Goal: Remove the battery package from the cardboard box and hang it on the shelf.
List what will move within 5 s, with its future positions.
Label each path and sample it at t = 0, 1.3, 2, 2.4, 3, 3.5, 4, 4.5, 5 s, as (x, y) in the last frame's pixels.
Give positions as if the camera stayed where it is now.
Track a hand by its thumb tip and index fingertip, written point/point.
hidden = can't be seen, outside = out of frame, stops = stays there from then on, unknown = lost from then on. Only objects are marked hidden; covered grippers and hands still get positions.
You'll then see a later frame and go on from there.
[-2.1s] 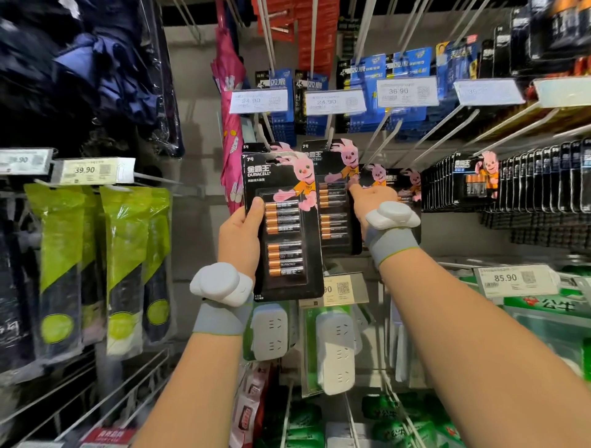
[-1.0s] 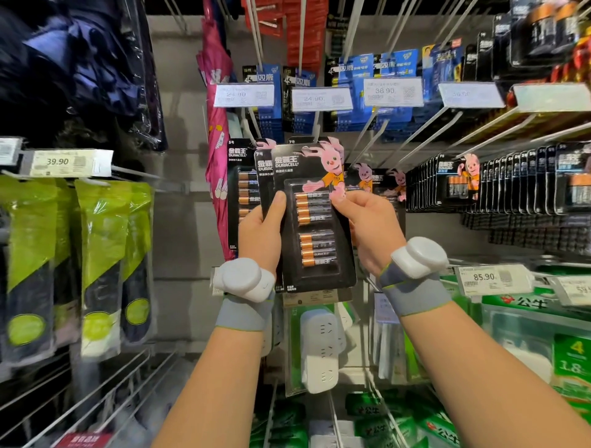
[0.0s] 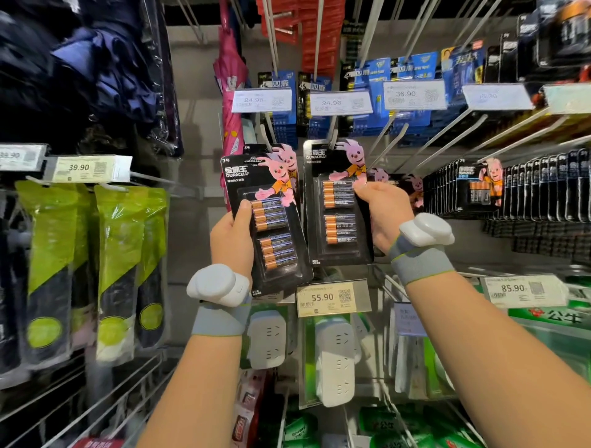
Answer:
black Duracell battery pack: (337, 203) (340, 188) hidden hidden hidden hidden hidden hidden hidden
black Duracell battery pack: (269, 223) (319, 230) (337, 205) (339, 196) (332, 202) stops
left hand: (247, 200)/(263, 213) (299, 203)/(315, 209) (310, 196)/(325, 202) (308, 214)/(309, 203) (308, 224)/(300, 207) (311, 226)/(309, 203) (315, 225)/(302, 182) stops
right hand: (352, 188)/(350, 195) (335, 214)/(332, 224) (360, 189)/(357, 203) (357, 181)/(349, 190) (351, 187)/(359, 201) (355, 195)/(362, 197) (350, 185)/(358, 176) (346, 183)/(353, 165) (346, 188)/(353, 168)

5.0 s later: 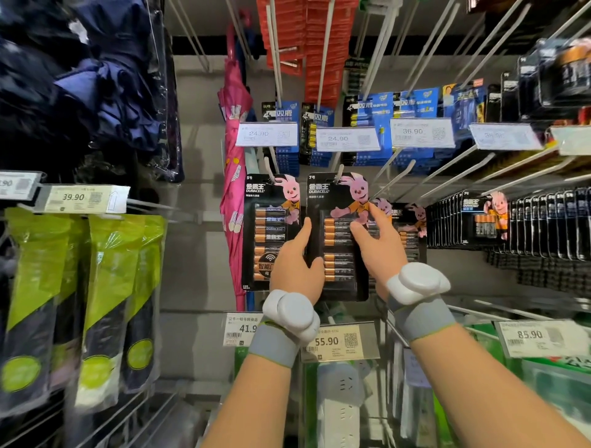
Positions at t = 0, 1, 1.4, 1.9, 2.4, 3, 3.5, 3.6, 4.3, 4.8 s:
left hand: (318, 255)/(306, 213) (320, 258)/(306, 215) (318, 251)/(309, 221) (416, 272)/(423, 260) outside outside outside outside outside outside
right hand: (351, 221)/(358, 200) (357, 222)/(361, 206) (370, 252)/(376, 239) (454, 271)/(449, 273) outside outside outside outside outside outside

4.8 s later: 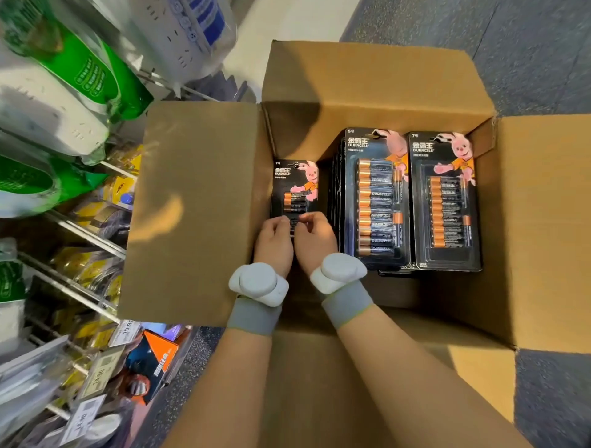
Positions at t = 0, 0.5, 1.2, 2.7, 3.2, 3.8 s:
black Duracell battery pack: (295, 198) (296, 198) (291, 190) (253, 182) (254, 186) (249, 192)
left hand: (283, 219)/(287, 217) (278, 216)/(282, 213) (277, 218)/(275, 222) (250, 176)/(241, 173) (249, 179)/(241, 174) (248, 189)/(242, 184)
right hand: (302, 223)/(299, 217) (293, 233)/(308, 228) (301, 226)/(299, 233) (297, 234)/(315, 230) (296, 233)/(306, 232) (300, 218)/(302, 231)

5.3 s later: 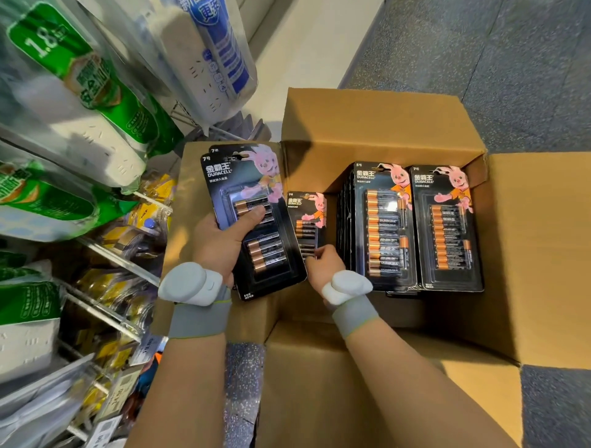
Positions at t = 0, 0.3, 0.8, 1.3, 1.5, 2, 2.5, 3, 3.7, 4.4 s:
black Duracell battery pack: (260, 212) (259, 212) (260, 210) (257, 218) (259, 225) (272, 231) hidden hidden hidden hidden
black Duracell battery pack: (254, 224) (249, 217) (247, 210) (243, 231) (243, 246) (254, 279) hidden hidden hidden hidden
black Duracell battery pack: (306, 226) (306, 226) (306, 217) (312, 221) (328, 212) (333, 232) (278, 292) outside hidden hidden
left hand: (262, 211)/(256, 206) (261, 210)/(256, 203) (261, 207)/(255, 199) (264, 217)/(257, 211) (264, 221)/(256, 215) (285, 215)/(283, 208) (205, 232)/(246, 229) (83, 338)/(123, 320) outside unknown
right hand: (309, 259)/(316, 256) (302, 260)/(323, 257) (311, 246)/(317, 250) (327, 245)/(322, 224) (354, 231)/(343, 212) (349, 223)/(366, 231) (297, 256)/(282, 211) (90, 363)/(160, 277) outside unknown

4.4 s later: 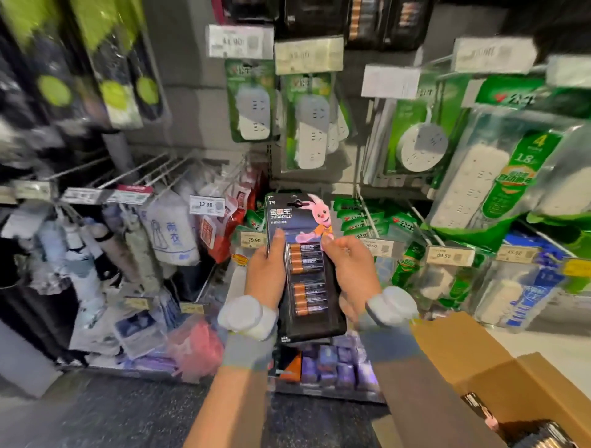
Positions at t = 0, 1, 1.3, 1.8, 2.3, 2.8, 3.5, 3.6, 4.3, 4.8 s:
black Duracell battery pack: (306, 268) (311, 80) (287, 26) outside outside outside outside outside outside outside
left hand: (278, 224)/(289, 237) (285, 50)/(297, 66) outside/(277, 13) outside outside outside outside outside outside outside
right hand: (317, 233)/(323, 248) (335, 39)/(340, 58) outside/(314, 1) outside outside outside outside outside outside outside

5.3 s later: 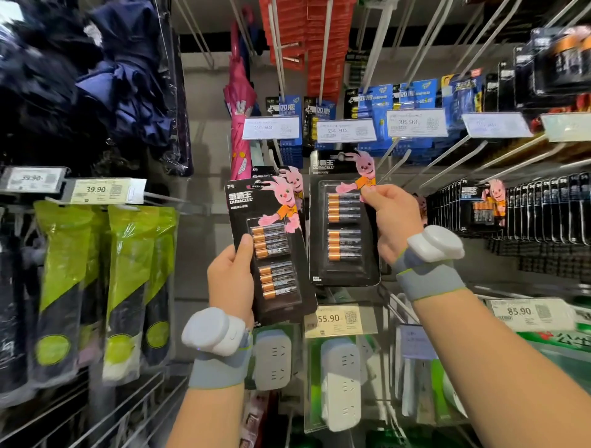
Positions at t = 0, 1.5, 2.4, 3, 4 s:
black Duracell battery pack: (272, 249) (346, 224) (346, 227) (341, 222) (341, 224)
left hand: (251, 234)/(267, 248) (318, 222)/(339, 216) (357, 235)/(323, 199) (346, 235)/(313, 198) (350, 235)/(314, 204)
right hand: (361, 188)/(362, 196) (366, 200)/(366, 215) (343, 207)/(356, 189) (343, 212)/(361, 185) (344, 212)/(364, 192)

